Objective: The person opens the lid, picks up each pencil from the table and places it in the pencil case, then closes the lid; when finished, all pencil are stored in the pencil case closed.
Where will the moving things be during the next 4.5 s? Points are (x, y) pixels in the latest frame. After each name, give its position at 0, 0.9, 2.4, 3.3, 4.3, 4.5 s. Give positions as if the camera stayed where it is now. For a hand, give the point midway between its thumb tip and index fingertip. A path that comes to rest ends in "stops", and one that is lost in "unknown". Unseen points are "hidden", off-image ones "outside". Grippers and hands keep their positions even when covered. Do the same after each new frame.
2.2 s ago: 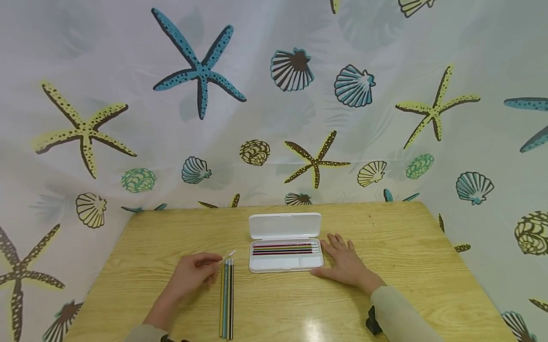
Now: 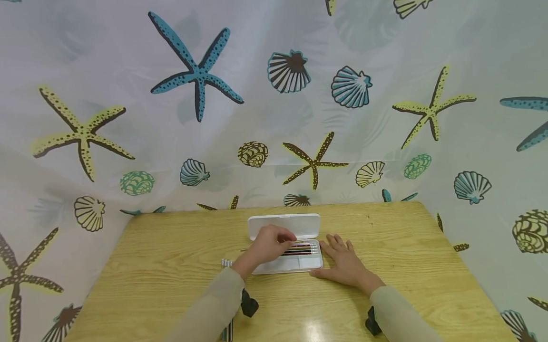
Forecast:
left hand: (278, 235) (284, 237) (245, 229) (213, 252) (212, 261) (212, 262)

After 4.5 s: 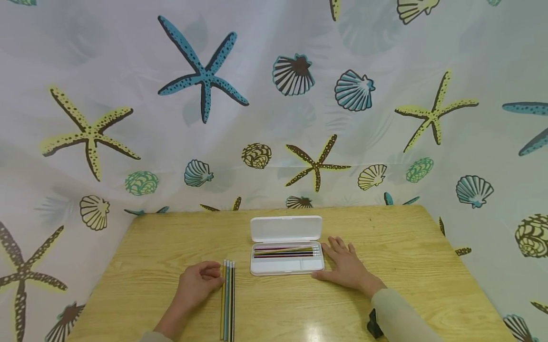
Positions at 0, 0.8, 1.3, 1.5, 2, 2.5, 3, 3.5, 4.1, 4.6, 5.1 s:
yellow pencil: (223, 300) (218, 300) (216, 299) (214, 297) (211, 293) (214, 288) (229, 272) (246, 261) (261, 250) (275, 246) (283, 248)
left hand: (214, 263) (212, 261) (210, 260) (210, 260) (210, 256) (222, 256) (235, 248) (250, 242) (264, 236) (279, 236) (284, 238)

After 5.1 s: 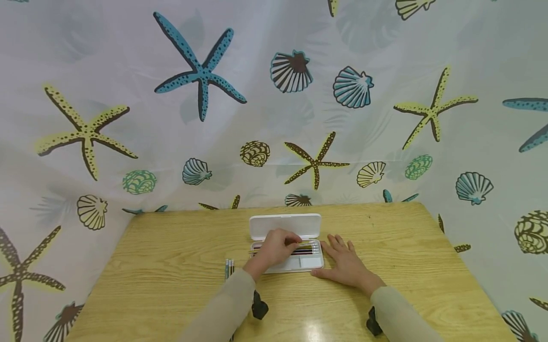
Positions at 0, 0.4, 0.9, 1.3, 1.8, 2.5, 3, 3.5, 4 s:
left hand: (283, 236) (286, 238) (283, 237) (271, 232) (238, 233) (215, 254) (215, 263) stops

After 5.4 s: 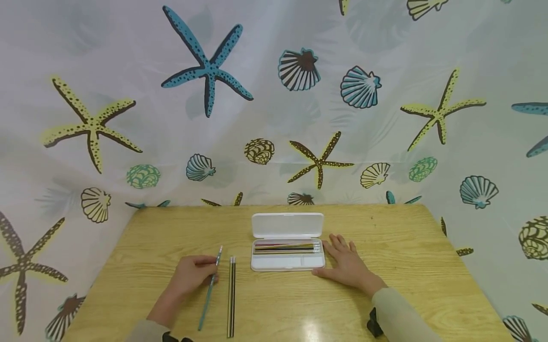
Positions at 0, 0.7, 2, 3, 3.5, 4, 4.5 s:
teal pencil: (211, 287) (218, 265) (274, 242) (286, 247) stops
left hand: (210, 254) (225, 242) (278, 232) (289, 237) (288, 239) (281, 233) (252, 232)

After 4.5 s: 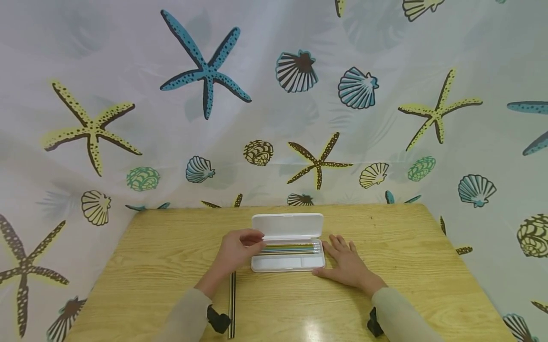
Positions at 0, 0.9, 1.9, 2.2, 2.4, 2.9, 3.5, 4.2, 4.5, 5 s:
yellow pencil: (230, 298) (230, 298) (229, 298) (227, 298) (228, 298) (227, 298) (221, 297) (213, 289) (215, 279) (233, 262)
left hand: (252, 233) (218, 255) (221, 264) (220, 263) (219, 262) (218, 262) (214, 260) (216, 257) (219, 253) (236, 245)

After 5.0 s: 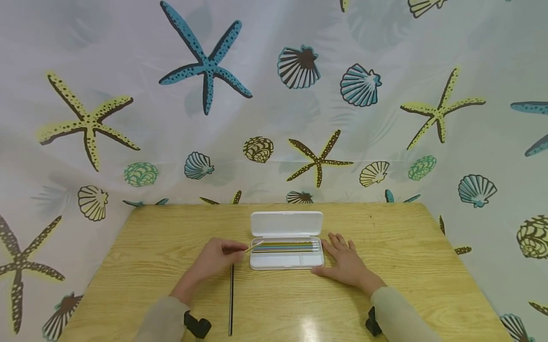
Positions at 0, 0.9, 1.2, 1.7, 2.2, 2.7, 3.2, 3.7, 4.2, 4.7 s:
yellow pencil: (232, 259) (262, 242) (272, 240) (282, 242) stops
left hand: (235, 242) (266, 232) (275, 231) (284, 232) (285, 235) (283, 234) (273, 230) (241, 232) (224, 251) (222, 259)

